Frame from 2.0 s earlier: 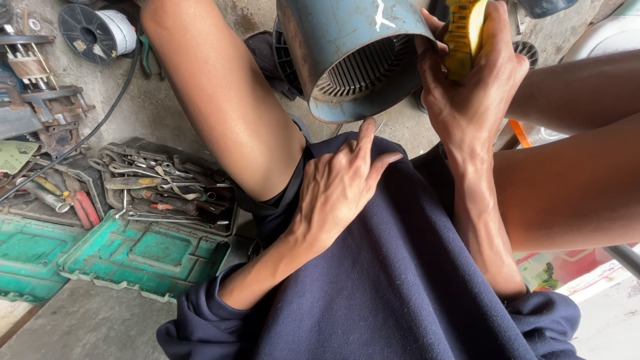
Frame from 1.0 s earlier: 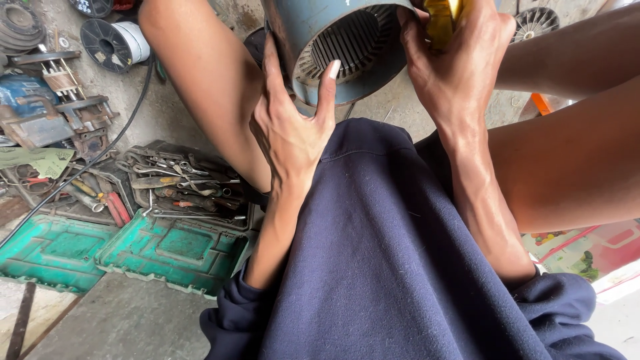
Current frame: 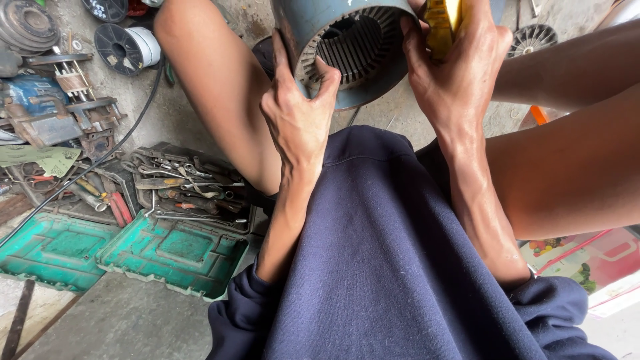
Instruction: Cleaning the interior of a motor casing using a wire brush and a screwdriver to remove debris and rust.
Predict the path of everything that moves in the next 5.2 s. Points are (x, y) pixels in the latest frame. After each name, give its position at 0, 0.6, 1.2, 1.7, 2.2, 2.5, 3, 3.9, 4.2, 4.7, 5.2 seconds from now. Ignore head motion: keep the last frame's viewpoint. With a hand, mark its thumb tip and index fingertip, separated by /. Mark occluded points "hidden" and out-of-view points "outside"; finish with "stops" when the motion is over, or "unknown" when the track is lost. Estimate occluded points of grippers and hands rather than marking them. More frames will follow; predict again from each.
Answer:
blue-grey cylindrical motor casing: (344, 38) (350, 23) (348, 36) (354, 35) (356, 29) (360, 33) (358, 33) (357, 26) (360, 24) (361, 26) (365, 22)
yellow-handled wire brush: (442, 18) outside outside outside outside outside outside (442, 117) (425, 110) (399, 64) (410, 63)
left hand: (313, 62)/(271, 33) (335, 64)/(293, 30) (335, 62)/(293, 32) (341, 67)/(303, 36) (345, 54)/(305, 30) (388, 38)/outside (407, 28)/outside (403, 12)/outside (410, 10)/outside (411, 15)/outside (404, 13)/outside
right hand: (408, 18)/outside (414, 34)/(444, 11) (411, 42)/(441, 11) (414, 38)/(445, 13) (418, 37)/(452, 4) (417, 42)/outside (420, 43)/(453, 1) (475, 164)/(493, 150) (444, 150)/(458, 116) (399, 92)/(425, 77) (414, 83)/(430, 70)

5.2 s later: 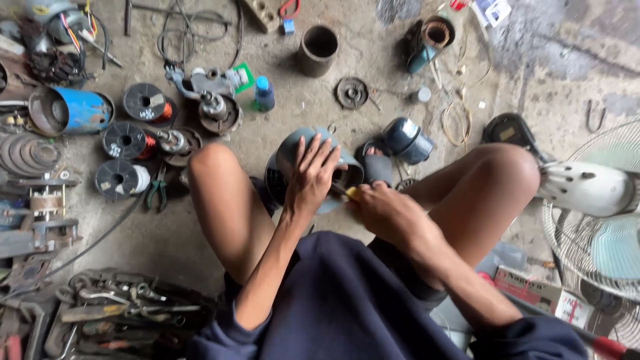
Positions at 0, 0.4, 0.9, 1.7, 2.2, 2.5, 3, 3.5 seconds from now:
yellow-handled wire brush: (345, 191) (339, 186) (342, 187) (340, 177) (349, 191) (356, 193) (346, 179) (355, 167)
left hand: (340, 165)/(338, 150) (341, 160)/(338, 145) (340, 162)/(340, 146) (342, 164)/(341, 149) (344, 162)/(341, 148) (335, 161)/(339, 157) (329, 158)/(339, 164) (339, 159)/(342, 163)
right hand: (350, 202)/(357, 196) (355, 200)/(353, 189) (346, 200)/(354, 195) (351, 197)/(354, 185) (357, 204)/(375, 196) (369, 205)/(386, 198) (348, 195)/(374, 198) (356, 175)/(370, 174)

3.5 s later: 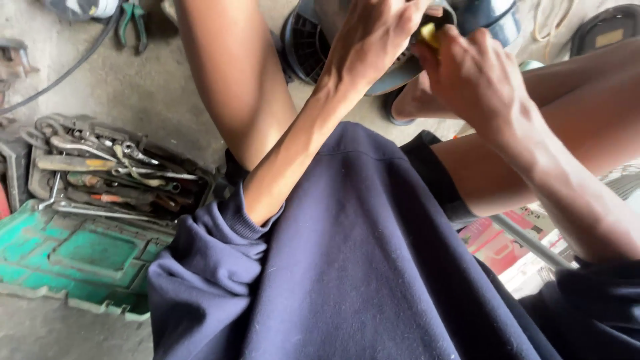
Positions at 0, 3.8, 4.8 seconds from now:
blue-grey cylindrical motor casing: (388, 30) (361, 27) (367, 22)
yellow-handled wire brush: (428, 33) (421, 81) (430, 66)
left hand: outside/(417, 17) outside outside
right hand: (426, 46)/(448, 48) (470, 86)/(464, 69) (467, 78)/(470, 66)

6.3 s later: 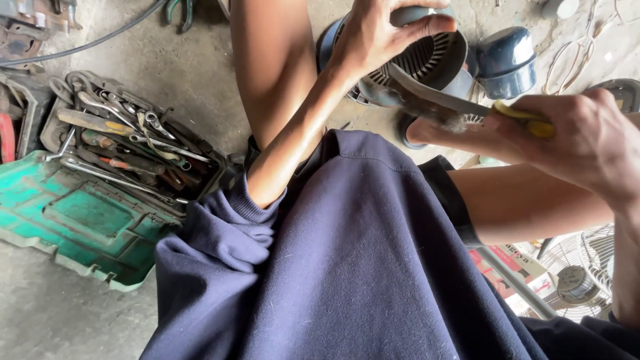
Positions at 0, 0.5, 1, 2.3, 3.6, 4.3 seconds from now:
blue-grey cylindrical motor casing: (410, 45) (409, 45) (407, 45) (412, 57) (405, 58) (415, 61)
yellow-handled wire brush: (468, 107) (444, 113) (484, 107) (436, 100) (403, 82) (409, 88)
left hand: (452, 30)/(437, 8) (452, 33)/(435, 9) (447, 40)/(439, 1) (425, 56)/(441, 21) (432, 57)/(431, 21) (446, 50)/(433, 41)
right hand: (496, 126)/(512, 126) (467, 133)/(495, 149) (522, 130)/(522, 118) (443, 114)/(464, 141) (401, 99)/(419, 112) (404, 103)/(422, 119)

